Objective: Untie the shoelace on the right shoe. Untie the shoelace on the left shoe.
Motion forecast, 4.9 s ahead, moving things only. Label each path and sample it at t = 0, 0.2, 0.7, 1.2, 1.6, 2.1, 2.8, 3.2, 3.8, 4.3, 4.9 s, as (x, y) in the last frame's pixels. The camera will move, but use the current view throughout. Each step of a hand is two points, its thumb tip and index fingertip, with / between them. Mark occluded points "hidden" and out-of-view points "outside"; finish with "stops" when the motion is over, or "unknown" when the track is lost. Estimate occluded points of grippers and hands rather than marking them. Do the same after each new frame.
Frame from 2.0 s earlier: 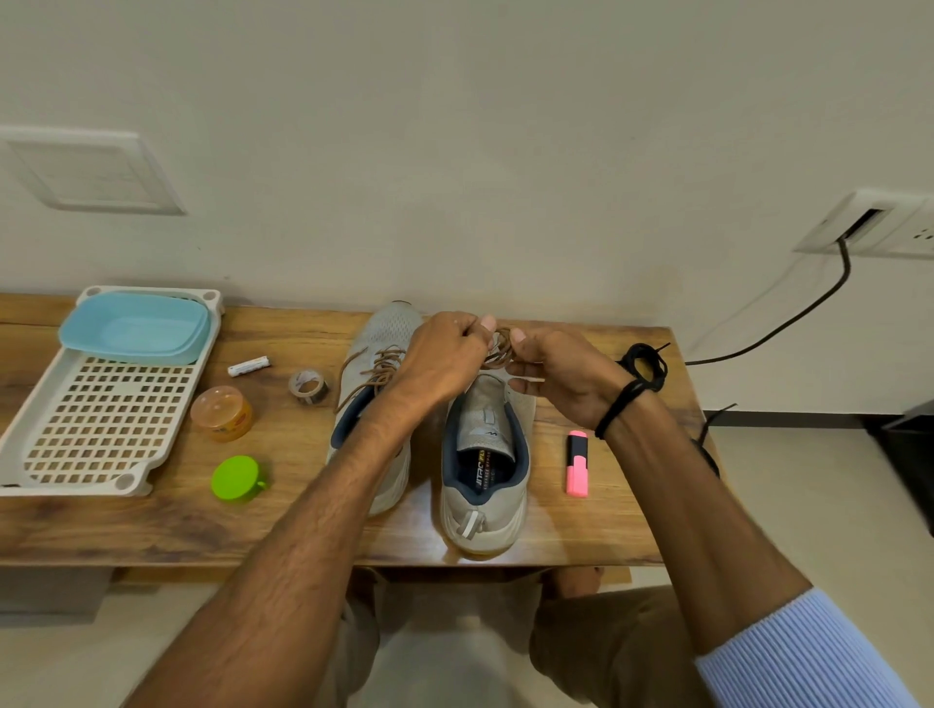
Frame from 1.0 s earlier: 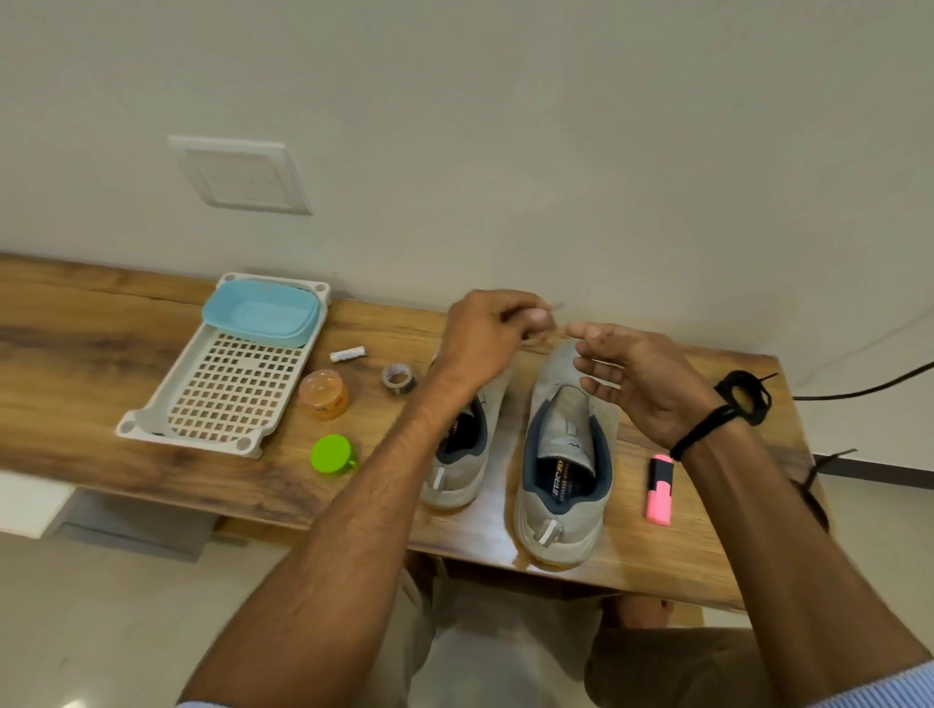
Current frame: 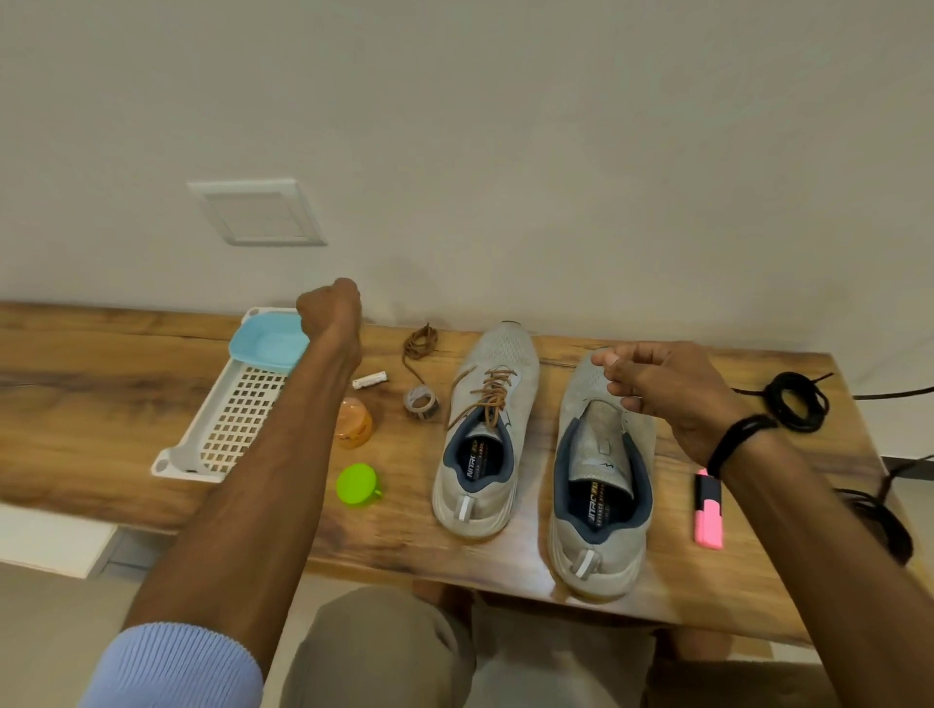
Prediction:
brown shoelace: (492, 393) (492, 393) (495, 390) (495, 399) (501, 397) (515, 401) (494, 394) (490, 392) (504, 396) (491, 386) (484, 406)
grey sneaker: (603, 470) (603, 470) (603, 470) (608, 463) (607, 442) stops
left hand: (354, 289)/(355, 296) (432, 313)/(441, 305) (481, 411)/(480, 396) (490, 432)/(475, 401) (503, 364)/(514, 353) (509, 427)/(500, 401) (478, 354)/(475, 345) (459, 352)/(468, 343) (505, 405)/(500, 402) (491, 396)/(482, 421) (459, 383)/(474, 394)
right hand: (600, 354)/(595, 362) (564, 358)/(563, 366) (511, 407)/(509, 394) (577, 410)/(607, 383) (511, 402)/(506, 381) (571, 347)/(563, 369) (504, 399)/(509, 399) (512, 370)/(511, 387) (530, 387)/(530, 385) (509, 400)/(505, 404) (523, 396)/(525, 410)

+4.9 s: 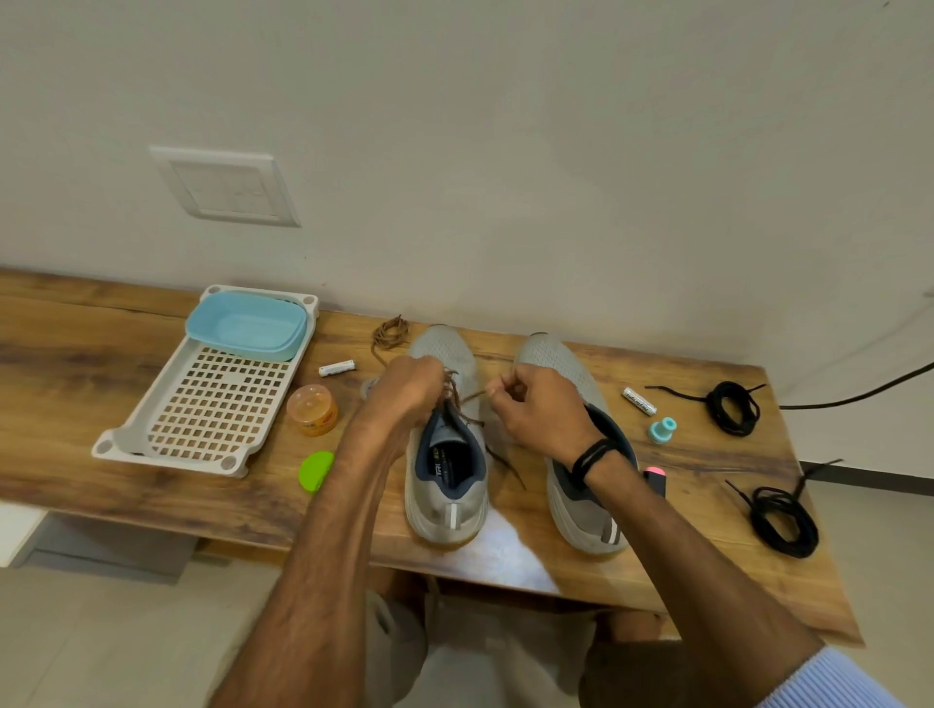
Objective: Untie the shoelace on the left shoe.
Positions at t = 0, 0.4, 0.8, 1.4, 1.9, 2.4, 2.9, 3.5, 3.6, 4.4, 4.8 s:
brown shoelace: (455, 399) (442, 384) (442, 390) (445, 387) (447, 393) (447, 394) (438, 391) (448, 393) (458, 389) stops
left hand: (432, 375)/(446, 386) (432, 327)/(430, 302) (408, 353)/(357, 313) (442, 415)/(406, 373) (431, 435)/(442, 408) (443, 421)/(445, 399) (447, 437)/(421, 383) (425, 437)/(429, 423) stops
right hand: (494, 391)/(495, 404) (450, 405)/(469, 405) (444, 413)/(459, 375) (477, 420)/(486, 384) (470, 423)/(475, 408) (459, 420)/(471, 408) (448, 395)/(441, 391) (466, 389)/(477, 409) (478, 381)/(482, 398) (459, 376)/(446, 362) (468, 367)/(468, 377)

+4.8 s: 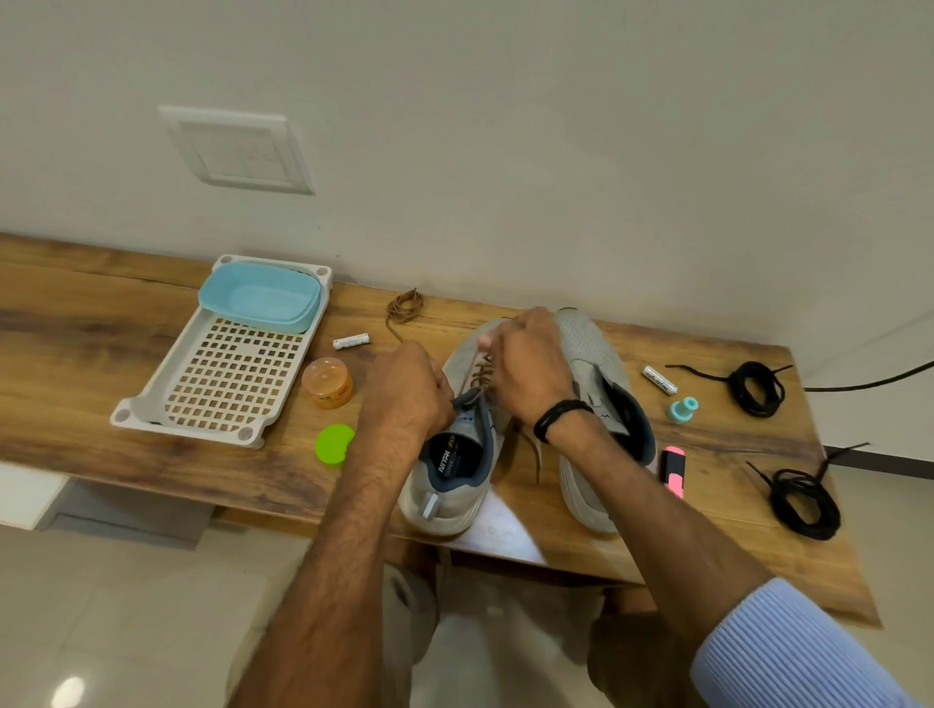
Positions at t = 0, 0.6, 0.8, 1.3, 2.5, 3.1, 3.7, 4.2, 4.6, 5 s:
brown shoelace: (480, 366) (471, 379) (463, 371) (495, 375) (475, 369) (492, 385) (484, 380) (498, 388) (488, 377) (488, 374)
grey sneaker: (461, 428) (461, 426) (465, 424) (475, 433) (474, 425) (479, 432) (477, 434) (487, 440) (481, 439) (475, 432)
left hand: (447, 410)/(454, 398) (452, 402)/(453, 388) (459, 390)/(452, 376) (462, 402)/(452, 387) (458, 391)/(438, 395) (499, 396)/(501, 380) (471, 373)/(477, 376) (502, 401)/(509, 388) (485, 379)/(487, 374) (474, 358)/(468, 330)
right hand: (488, 342)/(487, 352) (460, 367)/(475, 380) (457, 356)/(465, 363) (483, 294)/(492, 285) (511, 401)/(513, 403) (517, 394)/(513, 426) (521, 401)/(519, 435) (521, 398)/(516, 425) (526, 401)/(526, 435) (526, 402)/(526, 436)

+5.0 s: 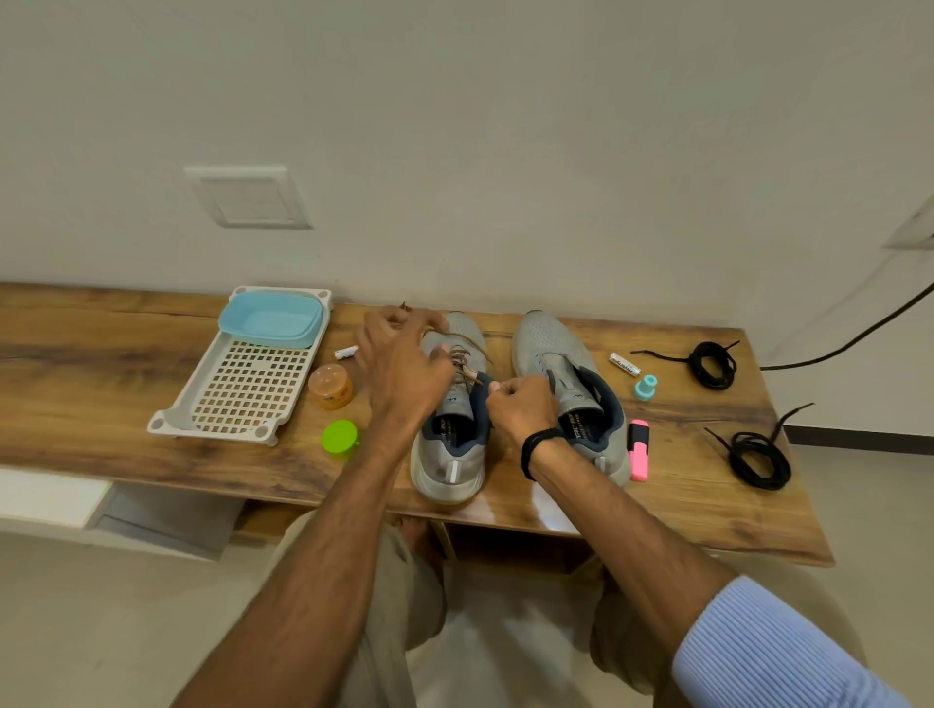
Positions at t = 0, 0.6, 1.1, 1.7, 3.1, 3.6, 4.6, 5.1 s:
left hand: (448, 347)/(441, 325) (433, 345)/(439, 346) (463, 379)/(434, 368) (440, 381)/(427, 385) (461, 342)/(465, 352) (473, 340)/(468, 373) (340, 317)/(341, 333) (446, 306)/(461, 316)
right hand: (497, 384)/(496, 409) (503, 384)/(499, 412) (488, 380)/(486, 365) (458, 378)/(463, 384) (482, 372)/(492, 401) (480, 376)/(490, 401) (485, 378)/(493, 396) (479, 363)/(482, 371)

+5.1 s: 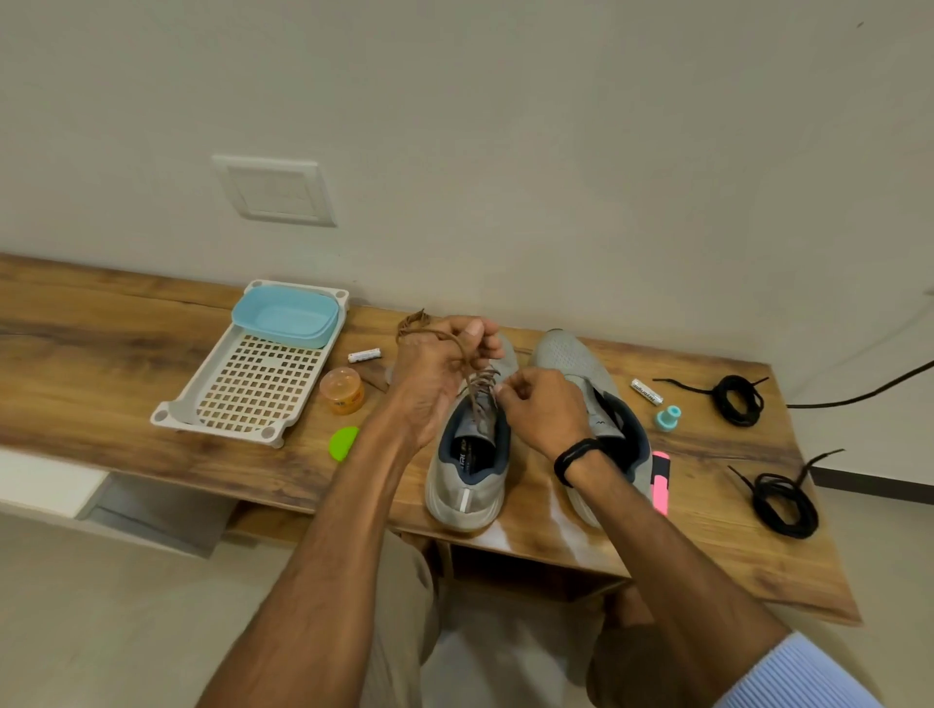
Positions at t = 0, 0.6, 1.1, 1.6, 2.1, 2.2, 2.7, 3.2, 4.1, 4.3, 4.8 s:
brown shoelace: (476, 374) (481, 386) (472, 391) (480, 388) (486, 388) (484, 387) (485, 398) (480, 391) (476, 370) (464, 373) (464, 382)
left hand: (477, 320)/(492, 332) (452, 381)/(488, 365) (476, 399)/(466, 391) (483, 390)/(464, 392) (472, 435)/(477, 421) (467, 429)/(476, 416) (468, 435)/(486, 426) (450, 421)/(469, 394) (458, 415)/(460, 381) (455, 416)/(458, 409) (452, 413)/(453, 411)
right hand: (501, 380)/(503, 389) (483, 380)/(479, 384) (482, 393)/(471, 386) (487, 388)/(480, 389) (500, 384)/(505, 400) (496, 385)/(493, 381) (486, 386)/(479, 391) (488, 387)/(471, 381) (455, 378)/(492, 406) (477, 453)/(483, 460) (469, 388)/(445, 383)

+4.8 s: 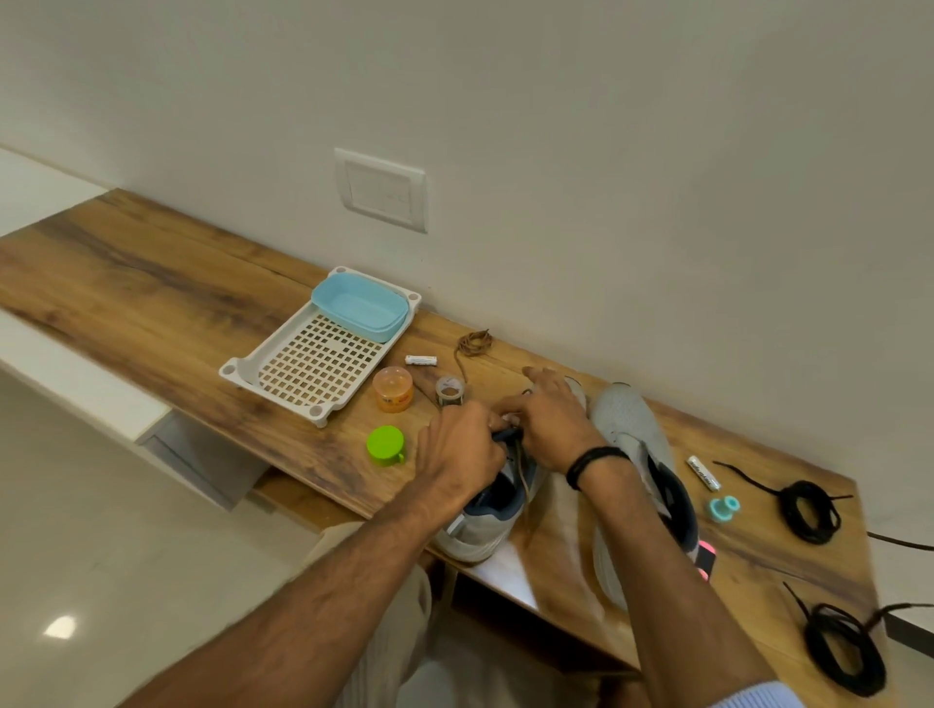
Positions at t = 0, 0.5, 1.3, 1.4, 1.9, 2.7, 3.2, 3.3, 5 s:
left hand: (494, 441)/(495, 438) (498, 435)/(504, 427) (489, 430)/(490, 425) (503, 431)/(493, 422) (506, 425)/(485, 432) (522, 426)/(497, 427) (526, 427)/(502, 419) (529, 424)/(507, 416) (447, 339)/(466, 331)
right hand: (517, 419)/(494, 408) (633, 343)/(629, 325) (518, 385)/(522, 400) (518, 386)/(521, 400) (531, 379)/(528, 390) (532, 381)/(532, 395) (543, 378)/(543, 392) (542, 379)/(544, 393) (550, 425)/(550, 422)

